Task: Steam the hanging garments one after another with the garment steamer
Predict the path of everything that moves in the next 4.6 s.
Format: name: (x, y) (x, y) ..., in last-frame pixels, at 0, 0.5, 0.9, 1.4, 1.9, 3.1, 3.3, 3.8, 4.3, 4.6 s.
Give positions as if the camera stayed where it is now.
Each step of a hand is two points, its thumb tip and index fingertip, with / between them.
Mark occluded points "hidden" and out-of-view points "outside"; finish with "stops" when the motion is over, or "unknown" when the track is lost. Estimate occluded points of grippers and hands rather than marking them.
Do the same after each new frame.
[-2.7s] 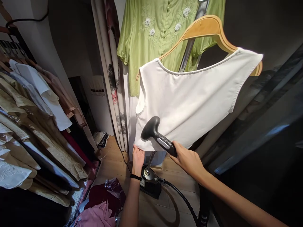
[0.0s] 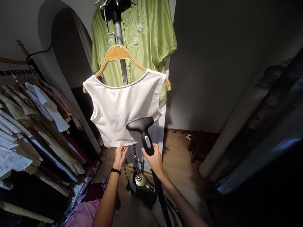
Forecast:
black garment steamer head: (143, 129) (140, 132) (138, 128) (135, 139) (138, 126) (134, 133) (133, 143) (123, 111) (125, 139) (139, 144)
white sleeveless top on wooden hanger: (125, 106) (117, 106) (113, 107) (112, 106) (115, 106) (139, 105) (140, 104) (144, 104) (141, 103) (136, 105)
left hand: (123, 144)/(122, 145) (113, 144)/(114, 144) (110, 144)/(111, 143) (109, 144)/(110, 143) (111, 144)/(112, 143) (110, 145)/(109, 145) (110, 144)/(110, 144) (111, 146)/(110, 146) (110, 145)/(110, 145) (109, 144)/(109, 143)
right hand: (144, 149)/(149, 146) (140, 149)/(145, 147) (139, 145)/(144, 143) (137, 155)/(141, 152) (139, 145)/(144, 142) (130, 148)/(138, 147) (130, 158)/(137, 157) (118, 130)/(128, 128) (124, 155)/(130, 153) (134, 158)/(141, 158)

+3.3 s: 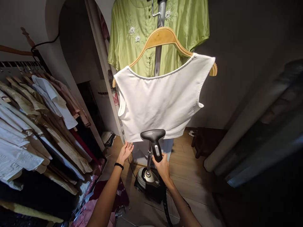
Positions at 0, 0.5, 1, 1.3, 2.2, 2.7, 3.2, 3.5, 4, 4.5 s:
black garment steamer head: (154, 140) (152, 106) (146, 136) (162, 141) (162, 133) (163, 128) (157, 132) (156, 135) (161, 128) (161, 128)
white sleeveless top on wooden hanger: (157, 100) (162, 100) (158, 99) (152, 101) (131, 103) (120, 103) (130, 103) (136, 102) (133, 101) (136, 100)
left hand: (127, 142)/(127, 142) (127, 143)/(127, 144) (126, 143)/(126, 143) (124, 141)/(125, 140) (115, 136)/(116, 135) (104, 134)/(104, 132) (110, 136)/(110, 134) (172, 120)/(164, 119) (163, 114)/(158, 116) (168, 114)/(162, 119)
right hand: (153, 156)/(159, 155) (147, 126)/(156, 125) (147, 153)/(152, 151) (159, 155)/(165, 155) unknown

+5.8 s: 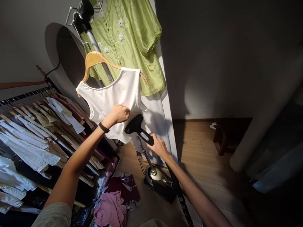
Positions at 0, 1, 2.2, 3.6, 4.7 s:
black garment steamer head: (138, 128) (138, 125) (180, 151) (145, 134) (143, 124)
white sleeveless top on wooden hanger: (111, 104) (112, 103) (123, 105) (119, 105) (115, 104)
left hand: (128, 112)/(126, 116) (129, 112)/(127, 116) (125, 116)/(125, 119) (135, 140)/(134, 142) (125, 177)/(122, 168)
right hand: (149, 143)/(150, 137) (147, 140)/(149, 135) (178, 169)/(187, 169) (149, 150)/(153, 147) (145, 140)/(151, 138)

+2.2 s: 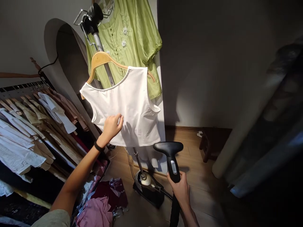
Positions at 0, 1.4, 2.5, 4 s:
black garment steamer head: (170, 155) (138, 137) (137, 128) (138, 138)
white sleeveless top on wooden hanger: (121, 107) (117, 107) (114, 106) (114, 106)
left hand: (122, 118)/(121, 121) (129, 143)/(128, 145) (115, 179)/(112, 170) (105, 178)/(103, 176)
right hand: (167, 173)/(176, 173) (141, 153)/(146, 150) (139, 143)/(144, 141) (139, 153)/(145, 152)

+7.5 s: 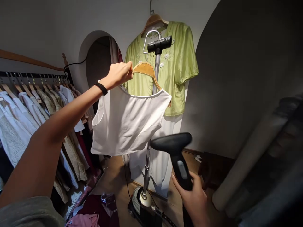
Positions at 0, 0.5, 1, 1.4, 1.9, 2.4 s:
black garment steamer head: (175, 151) (159, 138) (163, 143) (166, 140) (163, 138) (160, 138)
white sleeveless top on wooden hanger: (128, 119) (143, 124) (149, 118) (151, 122) (149, 120) (149, 117)
left hand: (131, 75)/(130, 71) (146, 73)/(146, 69) (152, 71)/(151, 66) (157, 70)/(157, 64) (158, 65)/(157, 60) (153, 67)/(151, 63)
right hand: (174, 174)/(184, 171) (160, 159)/(167, 156) (164, 162)/(170, 161) (165, 160)/(172, 158) (164, 158)/(170, 156) (161, 156)/(168, 154)

